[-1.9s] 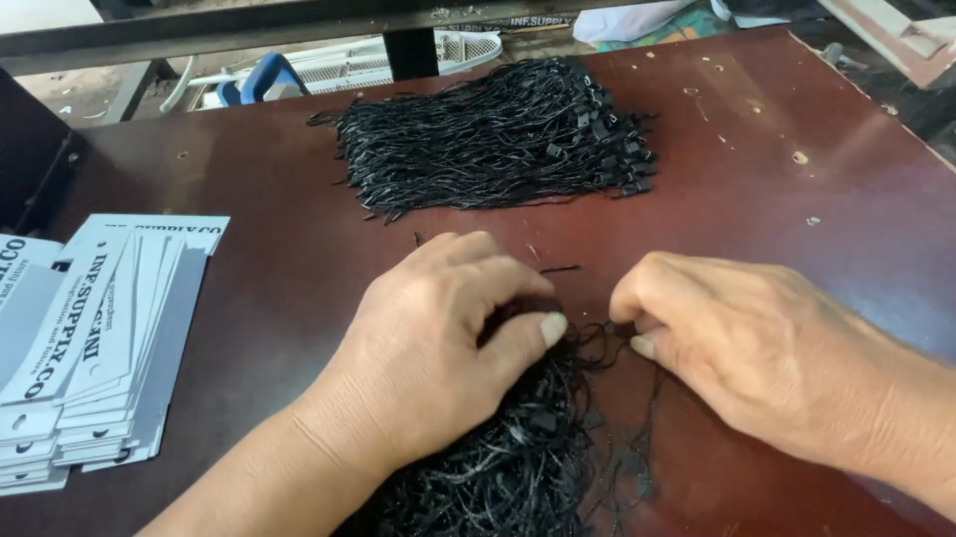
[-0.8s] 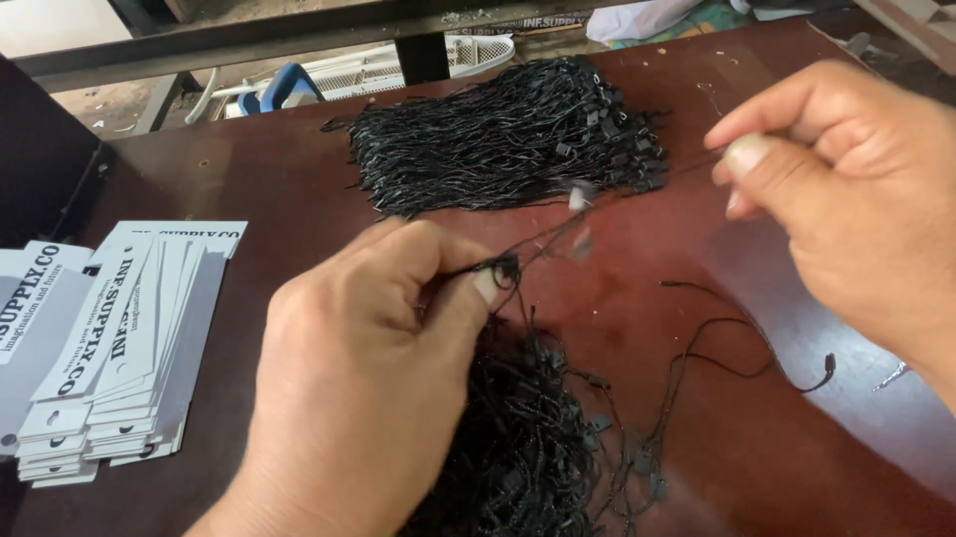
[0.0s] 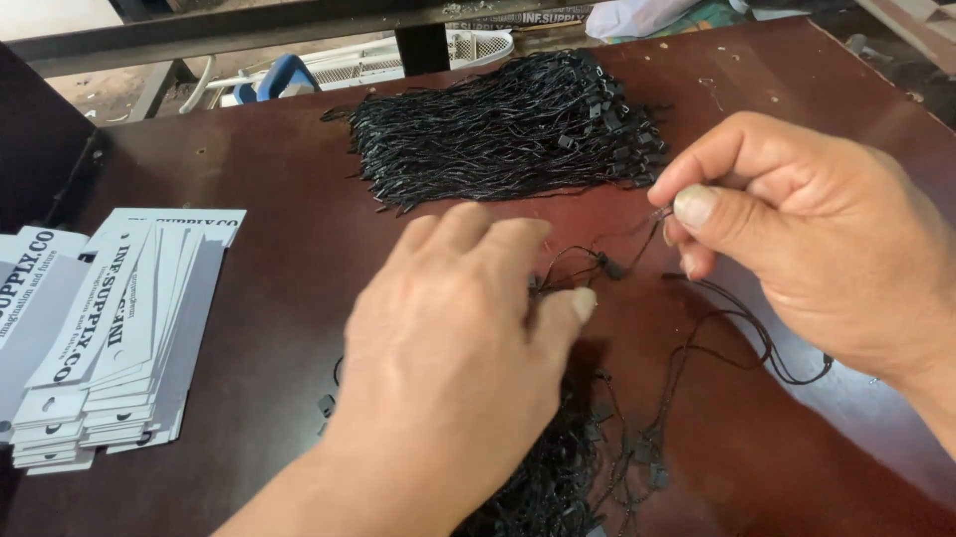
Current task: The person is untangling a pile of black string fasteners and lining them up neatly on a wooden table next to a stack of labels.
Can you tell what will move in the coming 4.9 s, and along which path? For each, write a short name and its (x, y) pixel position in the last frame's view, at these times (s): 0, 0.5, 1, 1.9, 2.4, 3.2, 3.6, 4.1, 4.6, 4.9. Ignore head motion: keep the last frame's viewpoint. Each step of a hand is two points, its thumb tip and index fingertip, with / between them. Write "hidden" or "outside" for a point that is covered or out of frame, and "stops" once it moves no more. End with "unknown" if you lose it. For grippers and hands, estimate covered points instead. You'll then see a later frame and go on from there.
black string fastener: (620, 239) (657, 252) (653, 260) (648, 273) (670, 207) (537, 222) (537, 196) (534, 196) hidden hidden
black string fastener: hidden hidden hidden hidden hidden (529, 331) (529, 331) (529, 331) (534, 327) (552, 316)
left hand: (573, 296)/(534, 256) (480, 314)/(449, 341) (554, 284)/(565, 296) (519, 336)/(515, 345) (670, 269)/(670, 295) (403, 238)/(407, 253) (418, 209)/(410, 224) (408, 197)/(403, 213) (429, 207)/(433, 202) (502, 230)/(507, 224)
right hand: (676, 204)/(658, 203) (764, 190)/(757, 169) (727, 243)/(706, 228) (797, 173)/(773, 172) (702, 128)/(699, 133) (673, 209)/(668, 216) (661, 189)/(659, 192) (661, 177)/(662, 183) (572, 292)/(552, 282) (577, 286)/(593, 287)

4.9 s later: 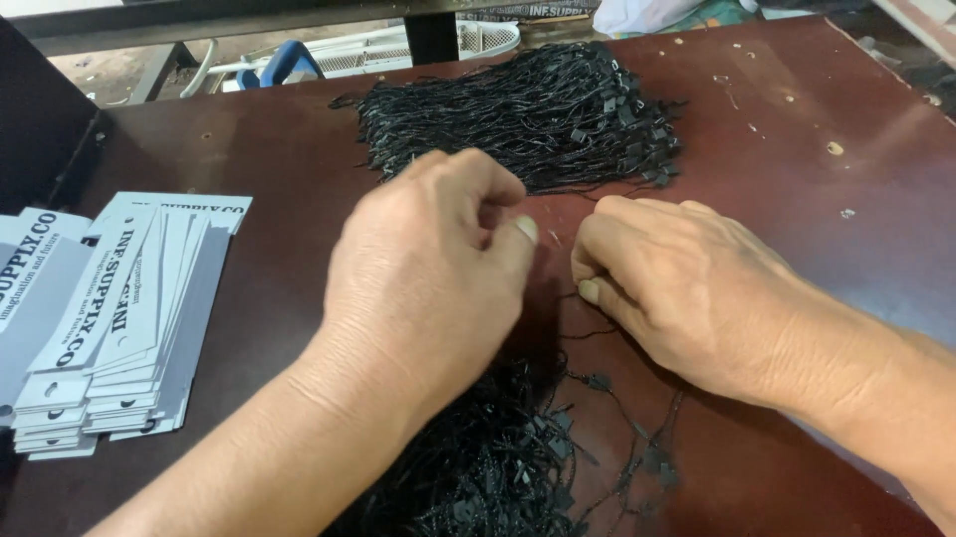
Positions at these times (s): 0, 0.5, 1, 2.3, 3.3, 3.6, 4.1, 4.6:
black string fastener: (562, 310) (605, 209) (570, 215) hidden hidden hidden hidden hidden
black string fastener: hidden hidden (511, 331) (511, 331) (516, 333) (531, 316) (561, 206) (574, 226)
left hand: (518, 221)/(522, 216) (510, 247)/(534, 294) (415, 233)/(410, 288) (422, 202)/(441, 198) (470, 261)/(478, 260) (508, 257)/(486, 269) (504, 244)/(535, 279) (420, 245)/(422, 289)
right hand: (590, 281)/(606, 282) (729, 168)/(727, 156) (738, 187)/(726, 175) (561, 326)/(524, 299) (547, 316)/(554, 310) (554, 290)/(571, 300) (696, 185)/(685, 188) (733, 179)/(712, 186)

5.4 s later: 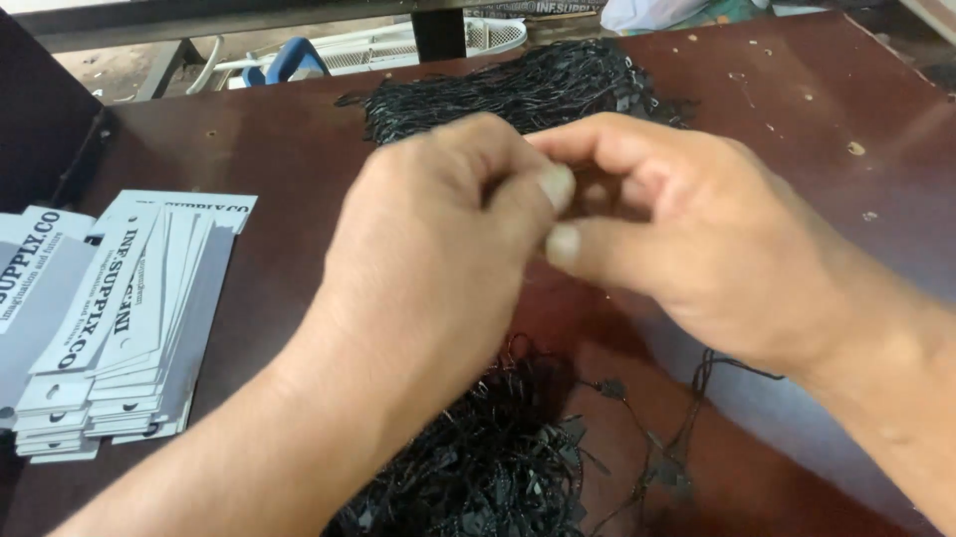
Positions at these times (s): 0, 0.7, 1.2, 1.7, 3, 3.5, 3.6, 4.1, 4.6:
black string fastener: (586, 383) (586, 383) (586, 383) (586, 383) (586, 339) (585, 345) (587, 341) (625, 248) (605, 291)
left hand: (547, 181)/(552, 225) (413, 226)/(412, 254) (410, 222)/(407, 235) (417, 191)/(407, 199) (493, 258)/(480, 280) (519, 270)/(503, 272) (516, 285)/(504, 293) (609, 259)/(596, 294) (570, 302)/(567, 290)
right hand: (548, 250)/(500, 176) (707, 196)/(688, 186) (707, 187)/(696, 184) (696, 162)/(694, 163) (626, 300)/(648, 312) (612, 325)/(609, 305) (611, 320)/(628, 325) (659, 230)/(647, 218) (640, 275)/(642, 276)

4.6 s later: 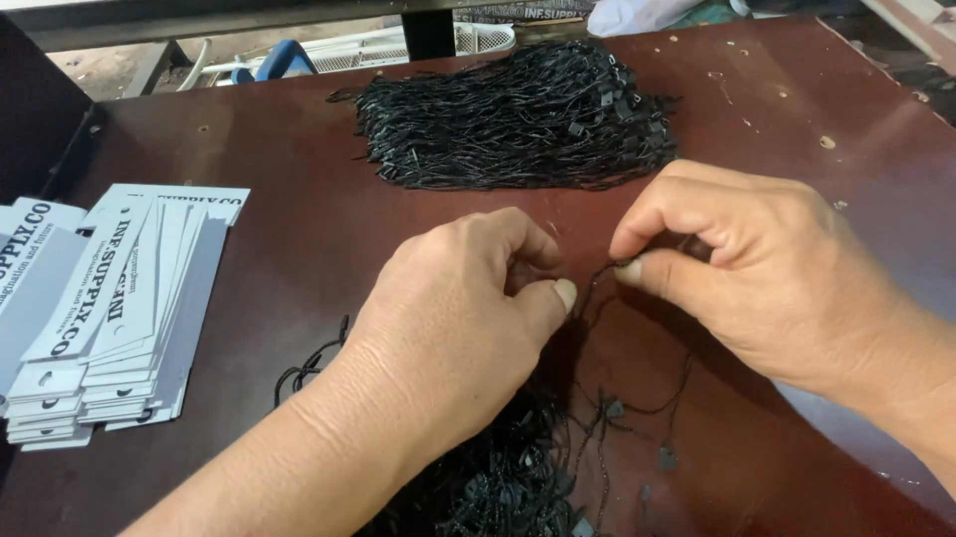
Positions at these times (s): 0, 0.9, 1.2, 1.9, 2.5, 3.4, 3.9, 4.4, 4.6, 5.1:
black string fastener: (593, 280) (612, 232) (616, 250) (619, 223) (554, 201) (539, 188) hidden hidden hidden hidden
black string fastener: hidden hidden hidden (554, 350) (554, 350) (554, 350) (554, 350) (562, 343) (566, 333) (607, 223)
left hand: (559, 289)/(557, 279) (498, 318)/(522, 310) (628, 269)/(633, 257) (517, 290)/(509, 320) (405, 225)/(398, 259) (405, 194)/(396, 211) (392, 189)/(393, 205) (396, 193)/(400, 209) (380, 172)/(390, 186) (583, 257)/(580, 285)
right hand: (625, 264)/(627, 265) (686, 169)/(696, 157) (618, 222)/(611, 209) (726, 159)/(726, 155) (706, 174)/(706, 175) (668, 165)/(683, 178) (620, 276)/(599, 266) (617, 318)/(619, 319) (625, 304)/(648, 319) (646, 212)/(652, 204)

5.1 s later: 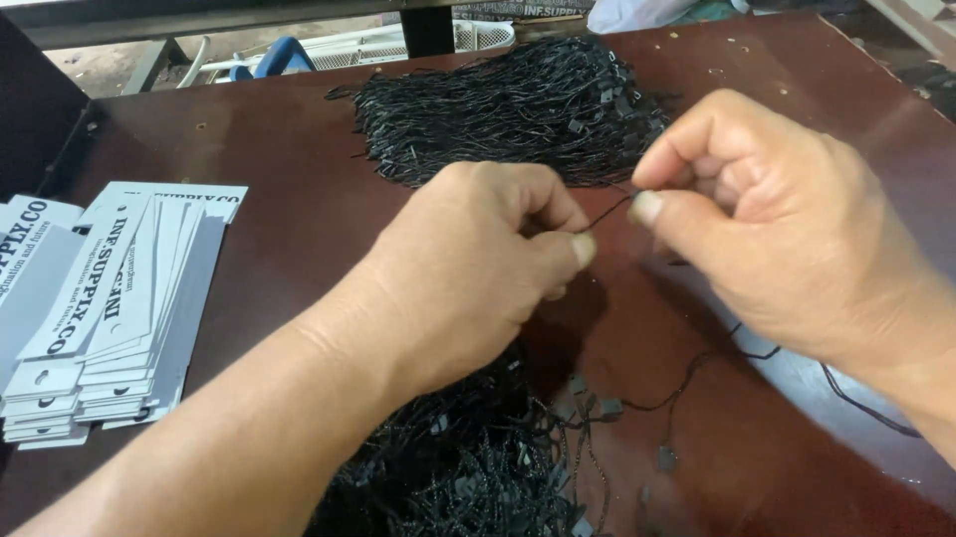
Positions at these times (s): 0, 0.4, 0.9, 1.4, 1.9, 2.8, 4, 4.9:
black string fastener: (606, 213) (584, 218) (533, 221) (531, 197) (535, 184) hidden hidden hidden
black string fastener: (702, 358) (702, 358) (702, 358) (702, 358) (702, 358) (702, 358) (569, 201) (544, 203)
left hand: (582, 248)/(579, 276) (474, 244)/(488, 271) (406, 225)/(413, 241) (389, 203)/(389, 221) (400, 175)/(380, 193) (375, 162)/(377, 184) (542, 169)/(553, 123) (407, 205)/(416, 224)
right hand: (646, 203)/(652, 195) (715, 183)/(701, 177) (698, 215)/(651, 229) (685, 185)/(670, 189) (682, 163)/(673, 172) (647, 364)/(634, 344) (567, 198)/(552, 200) (693, 193)/(680, 196)

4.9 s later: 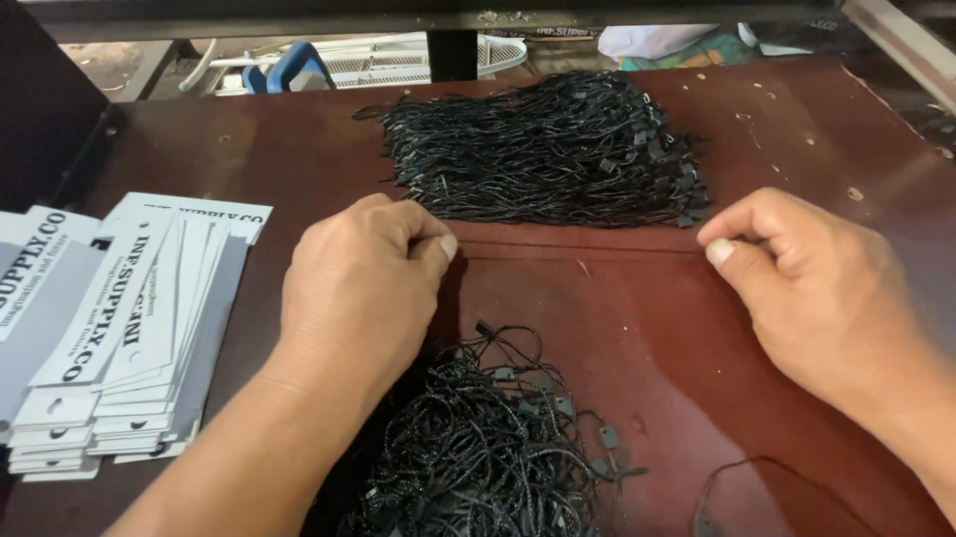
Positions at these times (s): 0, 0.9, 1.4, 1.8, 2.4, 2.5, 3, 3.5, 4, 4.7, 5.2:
black string fastener: (575, 246) (563, 223) hidden hidden hidden hidden hidden hidden hidden hidden hidden
black string fastener: (769, 459) (769, 459) (769, 459) (723, 420) (683, 387) (666, 384) (599, 327) (582, 231) (578, 252) (568, 228) (598, 235)
left hand: (439, 243)/(445, 261) (436, 211)/(417, 235) (426, 207)/(416, 239) (430, 212)/(422, 241) (428, 214)/(423, 246) (429, 214)/(424, 246) (599, 282)/(588, 189) (498, 232)/(481, 284) (440, 242)/(447, 264) (451, 221)/(430, 237) (440, 210)/(423, 232)
right hand: (727, 246)/(711, 247) (692, 220)/(707, 249) (688, 327)/(669, 330) (666, 390)/(674, 403) (693, 387)/(666, 380) (671, 378)/(663, 380) (612, 252)/(607, 229) (684, 213)/(675, 213) (721, 250)/(711, 266) (685, 217)/(709, 243) (670, 268)/(676, 270)

